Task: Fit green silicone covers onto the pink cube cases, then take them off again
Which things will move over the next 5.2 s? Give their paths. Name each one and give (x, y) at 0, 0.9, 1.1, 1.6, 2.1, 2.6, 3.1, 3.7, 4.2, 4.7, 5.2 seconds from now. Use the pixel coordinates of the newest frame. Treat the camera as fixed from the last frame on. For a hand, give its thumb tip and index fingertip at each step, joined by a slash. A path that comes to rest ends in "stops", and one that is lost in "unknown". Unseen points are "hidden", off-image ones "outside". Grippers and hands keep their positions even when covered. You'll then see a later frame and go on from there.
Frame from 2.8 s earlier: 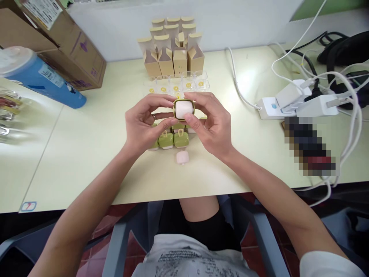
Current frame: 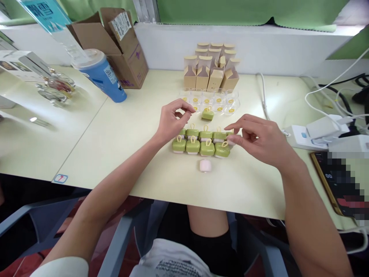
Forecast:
green silicone cover: (208, 115) (207, 118) (205, 120) (189, 111) (194, 102) (200, 114) (200, 120) (203, 117) (201, 114) (205, 104) (217, 126)
pink cube case: (205, 165) (205, 165) (205, 165) (205, 165) (206, 141) (206, 107) (204, 106) (201, 104) (196, 105) (198, 102) (217, 124)
left hand: (190, 115)/(193, 114) (187, 114)/(191, 113) (186, 112)/(190, 113) (195, 108)/(196, 99) (201, 117)/(198, 94) (211, 127)/(204, 107) (213, 129)/(208, 109) (201, 119)/(201, 97) (203, 115)/(196, 98) (206, 115)/(201, 98) (222, 135)/(223, 118)
right hand: (226, 137)/(223, 134) (212, 121)/(207, 115) (211, 119)/(206, 118) (201, 118)/(216, 120) (206, 165)/(189, 167) (212, 111)/(196, 106) unknown

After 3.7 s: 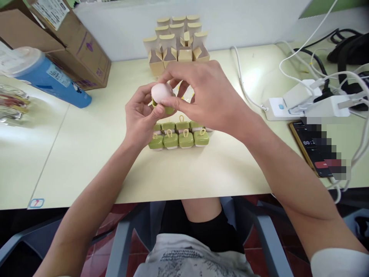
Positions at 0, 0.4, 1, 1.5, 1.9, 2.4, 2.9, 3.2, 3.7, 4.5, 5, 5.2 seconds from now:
green silicone cover: (165, 109) (164, 106) (160, 93) (178, 116) (187, 125) (176, 125) (184, 124) (187, 124) (236, 100) (217, 134) stops
pink cube case: (162, 94) (156, 95) (151, 92) (174, 113) (183, 123) (168, 124) (180, 121) (184, 122) (223, 85) (215, 145) (207, 135) (207, 129)
left hand: (163, 112)/(161, 85) (164, 106)/(156, 87) (165, 107)/(160, 86) (188, 125)/(185, 105) (195, 136)/(196, 116) (186, 140)/(183, 113) (179, 135)/(182, 115) (179, 132)/(180, 113) (127, 92)/(127, 87) (143, 110)/(146, 107) (145, 110)/(148, 110) (144, 108)/(149, 109)
right hand: (167, 95)/(160, 94) (165, 102)/(149, 92) (164, 95)/(165, 92) (190, 117)/(188, 111) (197, 128)/(194, 123) (189, 133)/(183, 120) (188, 134)/(182, 112) (191, 133)/(181, 123) (239, 106)/(234, 68) (212, 140)/(217, 129) (218, 137)/(222, 134) (227, 115)/(225, 121)

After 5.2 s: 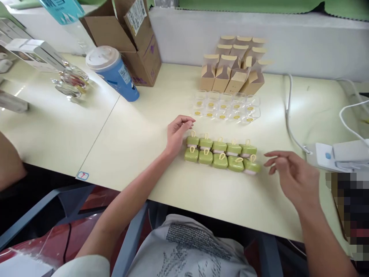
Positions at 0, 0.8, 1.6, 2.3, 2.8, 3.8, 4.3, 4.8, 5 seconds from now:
pink cube case in green cover: (236, 163) (234, 162) (234, 147) (230, 154) stops
green silicone cover: (251, 164) (245, 161) (246, 150) (244, 153) (246, 150) stops
pink cube case in green cover: (191, 155) (192, 153) (195, 142) (193, 143) (189, 143) stops
pink cube case in green cover: (205, 157) (204, 155) (208, 142) (206, 147) (204, 145) stops
pink cube case in green cover: (193, 142) (194, 140) (195, 128) hidden hidden (194, 131) (194, 129) (195, 127) (196, 125)
pink cube case in green cover: (206, 144) (205, 142) (207, 131) (208, 134) (206, 132) (207, 132) (206, 130) (206, 126) (207, 126)
pink cube case in green cover: (220, 146) (218, 147) (220, 133) stops
pink cube case in green cover: (234, 149) (232, 150) (235, 135) (234, 140) (231, 139) (232, 137) (232, 135) (232, 130) (232, 131)
pink cube case in green cover: (249, 152) (245, 149) (249, 138) hidden hidden (248, 138) hidden hidden hidden
left hand: (190, 121)/(192, 122) (207, 166)/(211, 141) (211, 153)/(212, 133) (210, 140)/(209, 138) (206, 137)/(208, 130) (204, 131)/(206, 125) (202, 131)/(206, 128) (205, 125)/(206, 125) (205, 126)/(206, 125)
right hand: (271, 152)/(264, 154) (224, 165)/(224, 143) (229, 154)/(231, 142) (227, 151)/(228, 151) (235, 139)/(231, 136) (246, 134)/(241, 130) (237, 136)/(231, 129) (239, 129)/(234, 127) (239, 127)/(236, 124)

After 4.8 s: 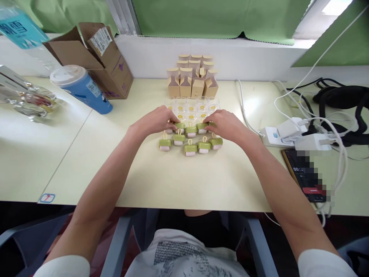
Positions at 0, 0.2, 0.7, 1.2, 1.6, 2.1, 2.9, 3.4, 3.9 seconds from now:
pink cube case in green cover: (204, 147) (204, 147) (204, 147) (205, 147) (204, 147) (204, 142) (204, 139) stops
pink cube case in green cover: (190, 150) (190, 150) (190, 150) (190, 150) (190, 150) (190, 150) (193, 142) (190, 139) (190, 138)
left hand: (177, 126)/(179, 126) (178, 127)/(179, 126) (174, 126)/(178, 128) (170, 146)/(175, 132) (167, 140)/(175, 133) (174, 136)/(176, 136) (193, 140)/(192, 141) (192, 139)/(192, 138) (153, 88)/(154, 99)
right hand: (207, 126)/(204, 125) (206, 124)/(204, 122) (193, 126)/(191, 127) (212, 147)/(205, 140) (210, 147)/(203, 141) (211, 139)/(205, 139) (210, 140)/(203, 135) (208, 139)/(203, 136) (234, 89)/(230, 98)

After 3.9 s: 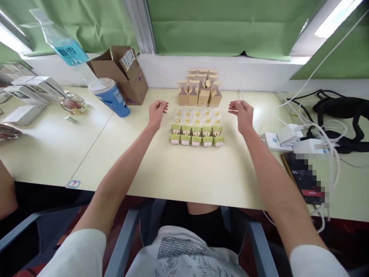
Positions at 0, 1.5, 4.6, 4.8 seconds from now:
left hand: (167, 97)/(166, 106) (175, 105)/(175, 107) (159, 96)/(157, 111) (162, 98)/(161, 113)
right hand: (236, 100)/(232, 107) (219, 103)/(216, 105) (228, 106)/(225, 108) (230, 103)/(227, 108)

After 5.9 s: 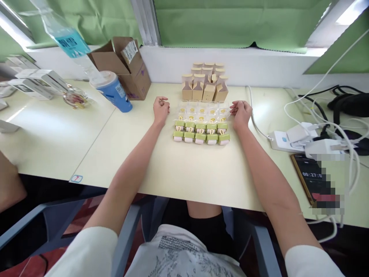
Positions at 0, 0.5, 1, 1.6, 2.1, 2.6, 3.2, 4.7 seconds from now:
green silicone cover: (224, 138) (224, 138) (223, 137) (235, 102) (214, 110) (213, 109) (204, 95) (180, 96)
pink cube case: (224, 142) (224, 142) (223, 142) (229, 107) (210, 114) (207, 112) (202, 101) (178, 101)
clear plastic cap with yellow sticker: (182, 109) (182, 109) (182, 109) (191, 100) (203, 114) (203, 116) (201, 102) (178, 103)
left hand: (170, 102)/(165, 100) (176, 103)/(175, 102) (178, 118)/(175, 117) (194, 109)/(196, 94) (208, 119)/(214, 96) (213, 114)/(212, 94) (205, 98)/(205, 89) (181, 99)/(179, 96)
right hand: (237, 99)/(232, 103) (231, 97)/(230, 102) (222, 140)/(228, 135) (233, 114)/(226, 98) (220, 113)/(208, 104) (216, 112)/(202, 102) (198, 114)/(198, 83) (213, 97)/(206, 89)

